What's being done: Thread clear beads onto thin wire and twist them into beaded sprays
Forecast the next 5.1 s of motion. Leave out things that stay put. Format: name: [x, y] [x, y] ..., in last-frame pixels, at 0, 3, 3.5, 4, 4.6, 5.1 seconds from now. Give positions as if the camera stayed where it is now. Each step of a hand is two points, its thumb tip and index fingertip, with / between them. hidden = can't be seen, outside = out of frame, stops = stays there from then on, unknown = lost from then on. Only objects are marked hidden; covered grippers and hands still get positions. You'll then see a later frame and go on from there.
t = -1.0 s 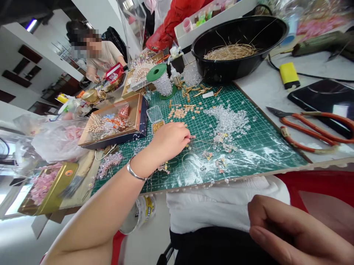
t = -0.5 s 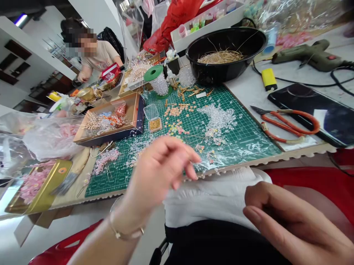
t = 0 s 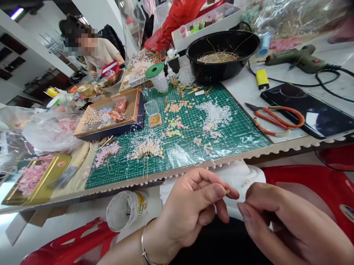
thin gold wire with beaded spray: [246, 184] [232, 224] [236, 199] [236, 201] [236, 203] [228, 218]
left hand: [228, 187]/[219, 189] [231, 212]/[226, 208] [231, 215]/[225, 208] [223, 211]/[231, 208] [217, 207]/[216, 187] [263, 253]/[260, 232]

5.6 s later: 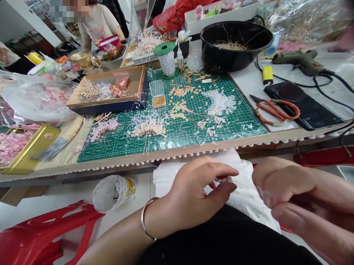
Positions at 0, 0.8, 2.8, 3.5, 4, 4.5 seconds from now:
thin gold wire with beaded spray: [223, 180] [215, 182] [208, 177] [216, 186] [217, 189] [225, 190]
left hand: [237, 186]/[241, 178] [232, 193]/[225, 180] [230, 190]/[222, 176] [231, 199]/[227, 187] [234, 201]/[230, 182] [230, 195]/[228, 192]
right hand: [264, 209]/[279, 214] [241, 200]/[248, 201] unknown

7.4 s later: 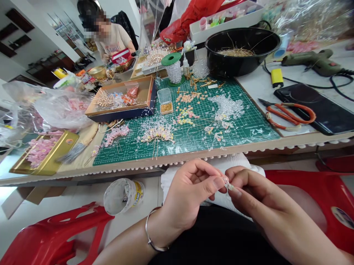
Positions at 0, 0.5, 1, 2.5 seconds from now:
thin gold wire with beaded spray: [228, 185] [226, 183] [221, 181] [231, 207]
left hand: [227, 180]/[219, 181] [227, 181]/[215, 178] [224, 175]/[212, 177] [239, 196]/[224, 191]
right hand: [225, 183]/[228, 199] [225, 183]/[229, 193] [228, 193]/[237, 208] [248, 194]/[227, 191]

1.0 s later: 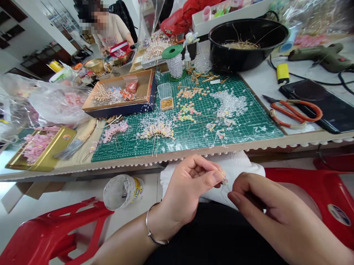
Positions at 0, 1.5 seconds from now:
thin gold wire with beaded spray: [225, 180] [235, 206]
left hand: [228, 174]/[215, 176] [244, 196]/[227, 190]
right hand: [231, 192]/[239, 208] [253, 194]/[230, 190]

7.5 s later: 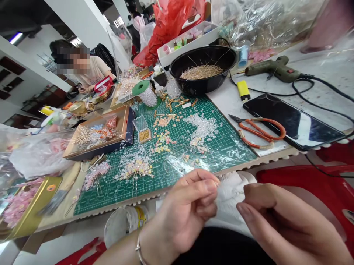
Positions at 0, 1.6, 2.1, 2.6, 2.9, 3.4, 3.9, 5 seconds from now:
thin gold wire with beaded spray: [236, 195] hidden hidden hidden [242, 178] hidden hidden hidden
small pink bead: hidden hidden hidden hidden hidden [199, 218] [202, 244] hidden
left hand: [219, 183]/[212, 190] [209, 229]/[212, 233] [177, 160]/[179, 163] [165, 139]/[169, 142] [165, 137]/[167, 141] [201, 217]/[200, 213] [201, 245]/[204, 238] [203, 245]/[211, 243]

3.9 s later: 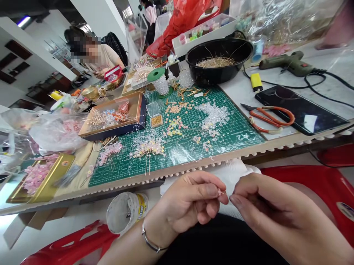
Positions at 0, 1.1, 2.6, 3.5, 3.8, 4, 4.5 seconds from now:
left hand: [220, 190]/[221, 190] [221, 193]/[229, 189] [158, 114]/[159, 117] [227, 207]/[225, 201] [227, 209]/[228, 205] [229, 206]/[233, 202] [230, 197]/[235, 201]
right hand: [229, 197]/[233, 212] [224, 184]/[225, 197] unknown

